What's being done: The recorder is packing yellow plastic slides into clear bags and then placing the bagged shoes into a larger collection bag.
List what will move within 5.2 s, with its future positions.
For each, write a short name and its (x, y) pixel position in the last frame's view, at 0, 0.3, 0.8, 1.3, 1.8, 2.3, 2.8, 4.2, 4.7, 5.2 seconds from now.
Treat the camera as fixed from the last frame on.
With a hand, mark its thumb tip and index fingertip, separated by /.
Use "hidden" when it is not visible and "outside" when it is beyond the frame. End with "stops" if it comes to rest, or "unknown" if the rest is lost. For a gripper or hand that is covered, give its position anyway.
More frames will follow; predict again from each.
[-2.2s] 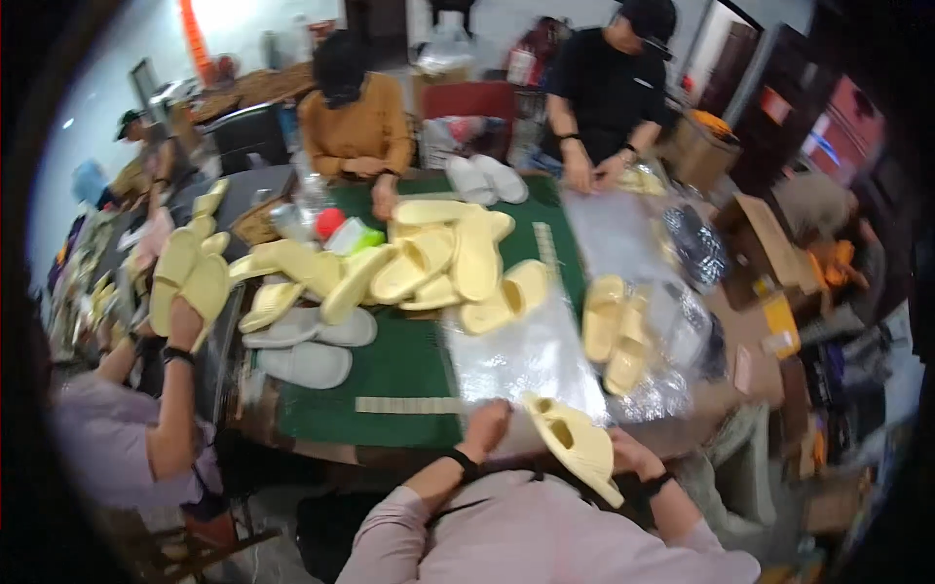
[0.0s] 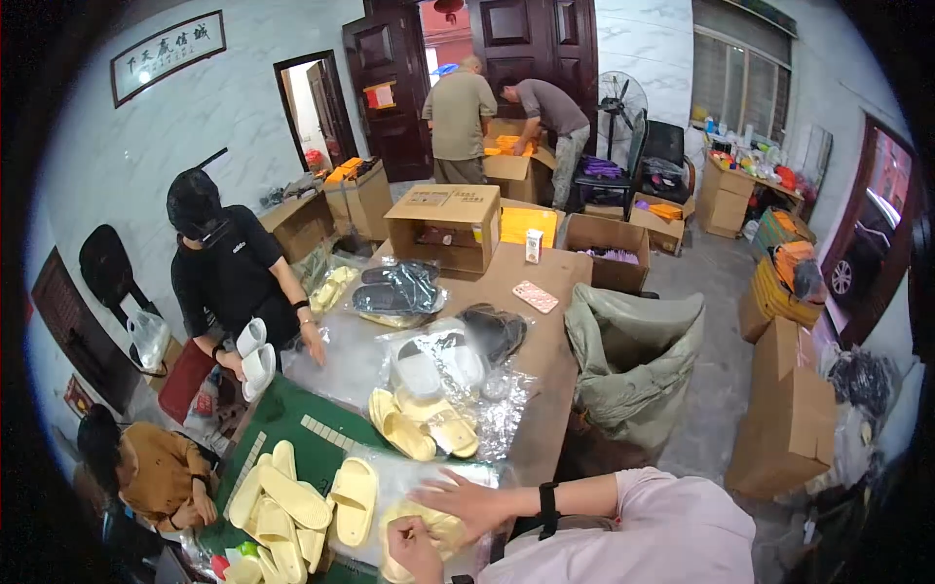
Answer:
pair of yellow slides: (421, 529) (455, 505) (469, 496) (476, 487) (476, 493) (476, 498) (477, 497) (468, 501) stops
clear plastic bag: (427, 514) (448, 504) (471, 488) (479, 479) (478, 484) (478, 488) (479, 487) (470, 492) stops
left hand: (418, 521)/(417, 523) (419, 518)/(418, 516) (427, 545)/(418, 537) (440, 536)/(435, 532) (455, 541)/(440, 537) stops
right hand: (451, 540)/(412, 498) (454, 516)/(449, 509) (464, 483)/(466, 476) (476, 456)/(478, 452) (467, 466)/(474, 462) (465, 477)/(471, 473) (463, 480)/(465, 478) (459, 479)/(459, 475) (455, 486)/(456, 483) (457, 485)/(458, 483)

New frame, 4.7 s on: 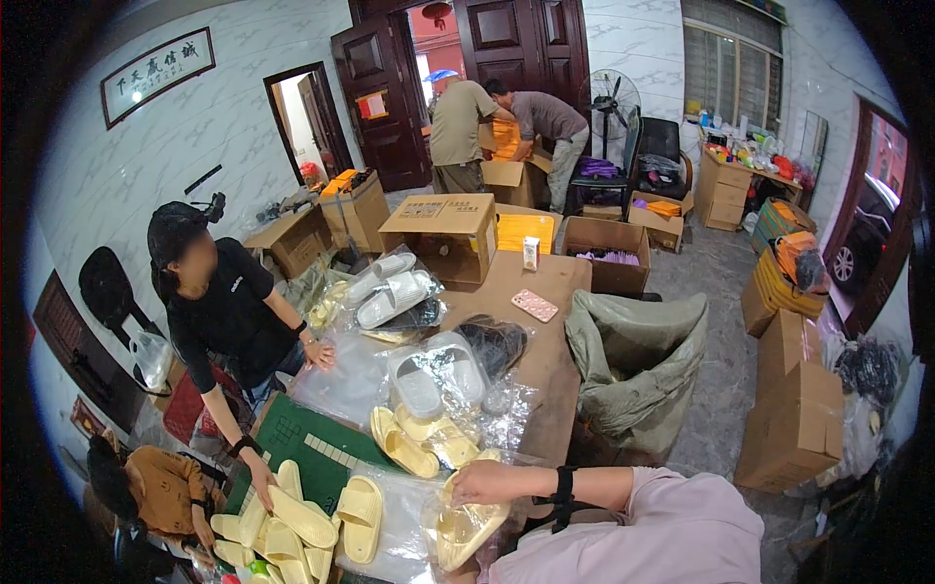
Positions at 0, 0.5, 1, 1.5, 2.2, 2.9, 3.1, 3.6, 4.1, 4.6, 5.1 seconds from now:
pair of yellow slides: (470, 523) (470, 521) (471, 519) (472, 522) (416, 348) (426, 344) stops
clear plastic bag: (470, 514) (470, 512) (471, 511) (471, 515) (422, 355) (432, 350) stops
pair of yellow slides: hidden hidden hidden hidden hidden hidden hidden hidden hidden (287, 529) (399, 507)
left hand: (468, 555)/(447, 548) (469, 553)/(447, 545) (470, 552)/(446, 544) (479, 570)/(460, 561) (475, 552)/(438, 546) (423, 570)/(401, 567) outside outside outside (367, 583)/outside (424, 550)/(406, 550)
right hand: (457, 505)/(459, 500) (460, 504)/(461, 500) (457, 504)/(462, 500) (461, 504)/(462, 502) (436, 376)/(433, 361) (459, 560)/(443, 557) (487, 559)/(474, 558) (488, 567)/(468, 564) (487, 569)/(465, 567) (478, 566)/(461, 565) (404, 522)/(402, 507)

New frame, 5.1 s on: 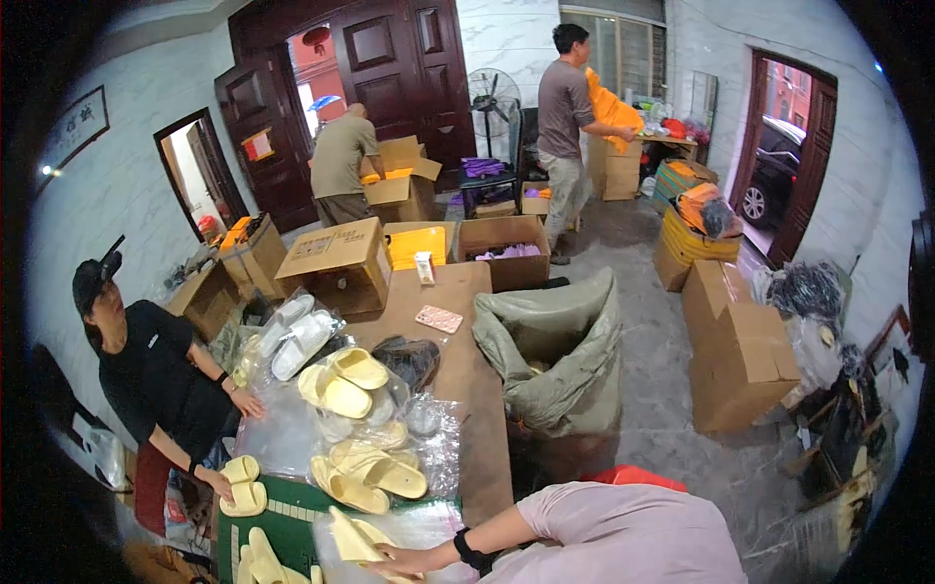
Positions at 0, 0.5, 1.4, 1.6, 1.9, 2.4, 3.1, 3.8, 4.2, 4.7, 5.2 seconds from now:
pair of yellow slides: (365, 547) (387, 543) (368, 571) (389, 561) (407, 554) (402, 578) (409, 583) (412, 572) (390, 566) (418, 577) (451, 547)
left hand: (406, 583)/outside (434, 568)/(423, 570) (415, 570)/(399, 563) outside (446, 579)/(439, 582) (455, 581)/(442, 580) outside (431, 581)/(422, 568) outside/(446, 577) (407, 557)/(394, 549) (415, 578)/(404, 571)
right hand: (374, 561)/(370, 547) (410, 546)/(400, 536) (385, 557)/(373, 556) (400, 549)/(397, 545) (407, 525)/(393, 511) outside/(390, 575) (425, 566)/(426, 563) outside (403, 569)/(390, 568) (429, 566)/(417, 573) (449, 538)/(449, 540)

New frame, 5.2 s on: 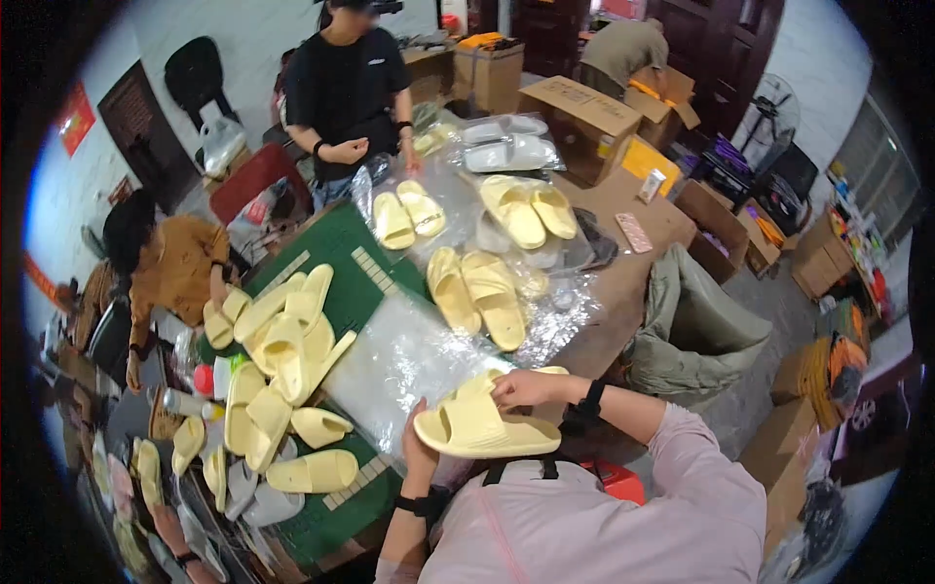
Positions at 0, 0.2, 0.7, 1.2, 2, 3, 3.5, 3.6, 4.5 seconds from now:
pair of yellow slides: (489, 416) (489, 415) (488, 397) (477, 405) (441, 399) (417, 423) (423, 420) (420, 422) (432, 416)
clear plastic bag: (413, 372) (413, 372) (397, 381) (402, 385) (411, 372) (423, 415) (434, 414) (433, 415) (449, 410)
left hand: (430, 416)/(426, 402) (433, 427)/(418, 403) (426, 423)/(413, 402) (453, 427)/(453, 402) (458, 440)/(463, 414) (415, 436)/(418, 415) (381, 432)/(379, 416) (364, 430)/(359, 415) (259, 424)/(246, 425)
right hand: (501, 408)/(497, 410) (500, 407)/(499, 408) (495, 421)/(487, 410) (478, 425)/(472, 416) (448, 415)/(440, 394) (427, 422)/(408, 408) (446, 431)/(451, 427) (446, 425)/(450, 422) (476, 424)/(483, 424)

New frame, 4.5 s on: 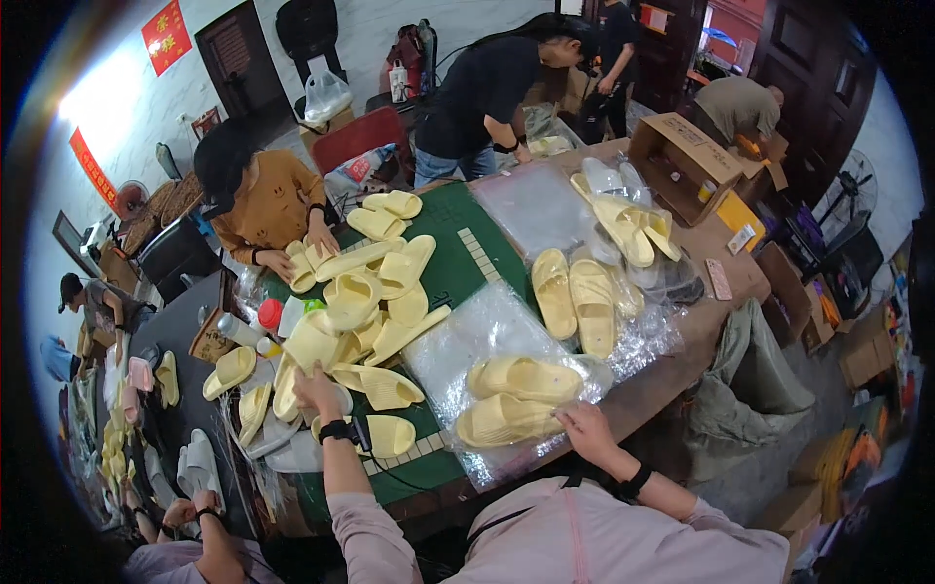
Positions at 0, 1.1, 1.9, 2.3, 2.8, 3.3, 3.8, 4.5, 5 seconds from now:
pair of yellow slides: (634, 228) (634, 228) (634, 228) (634, 228) (634, 228) (634, 228) (642, 220) (661, 336) (736, 324)
clear plastic bag: (638, 235) (638, 235) (638, 235) (638, 235) (638, 235) (638, 235) (643, 226) (660, 346) (748, 328)
pair of yellow slides: (517, 400) (684, 367) (682, 365) (653, 376) (653, 381) (649, 382) (648, 381) (663, 382) (708, 374)
clear plastic bag: (532, 399) (692, 357) (686, 359) (657, 371) (657, 381) (653, 382) (653, 382) (654, 373) (720, 372)
pair of yellow slides: (310, 358) (480, 385) (496, 382) stops
bagged pair of light grey slides: (643, 270) (643, 270) (643, 270) (643, 270) (643, 270) hidden hidden hidden (711, 328)
left hand: (319, 369)/(304, 366) (513, 415)/(487, 394) (666, 399)/(658, 354) (624, 393)/(622, 390) (616, 397)/(618, 393) (614, 394)/(613, 392) (612, 394)/(611, 393) (656, 367)/(661, 364) (582, 319)/(566, 298)
right hand: (559, 416)/(563, 419) (702, 358)/(692, 356) (670, 401)/(661, 395) (672, 295)/(684, 250) (638, 287)/(636, 265) (611, 301)/(609, 291) (647, 251)/(643, 240) (668, 393)/(660, 360) (777, 367)/(776, 357)

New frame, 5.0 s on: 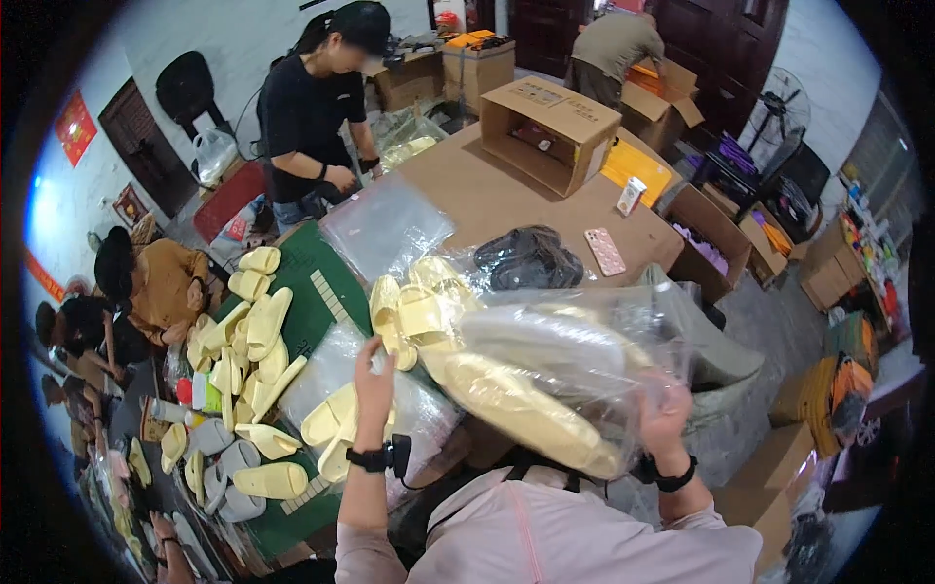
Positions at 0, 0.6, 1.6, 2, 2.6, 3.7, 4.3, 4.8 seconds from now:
pair of yellow slides: (584, 333) (669, 471) (662, 425) (682, 405) (677, 413) (640, 422) hidden hidden
clear plastic bag: (602, 336) (680, 467) (660, 414) (677, 401) (672, 414) (635, 417) hidden hidden
pair of yellow slides: (529, 412) (594, 468) (578, 439) (594, 425) (595, 438) (546, 430) (553, 366) (550, 365)
clear plastic bag: (548, 406) (610, 478) (593, 439) (608, 426) (606, 439) (557, 428) (545, 371) (541, 372)
bagged pair of light grey slides: (548, 343) (647, 420) (603, 384) (607, 380) (600, 392) (576, 362) (487, 338) (483, 334)
bagged yellow and grey slides: (419, 314) (432, 320) (437, 321) (438, 321) (433, 321) (441, 380) (424, 417) (425, 416)
left hand: (395, 357)/(377, 338) (418, 344)/(375, 325) (512, 383)/(491, 344) (513, 376)/(491, 343) (482, 364)/(473, 351) (395, 337)/(403, 326) (453, 404)/(457, 396) (464, 410)/(467, 396)
right hand: (644, 388)/(640, 375) (677, 496)/(678, 483) (651, 450)/(650, 439) (652, 431)/(651, 420) (645, 444)/(644, 435) (608, 410)/(610, 397) (486, 401)/(481, 389) (470, 411)/(468, 385)

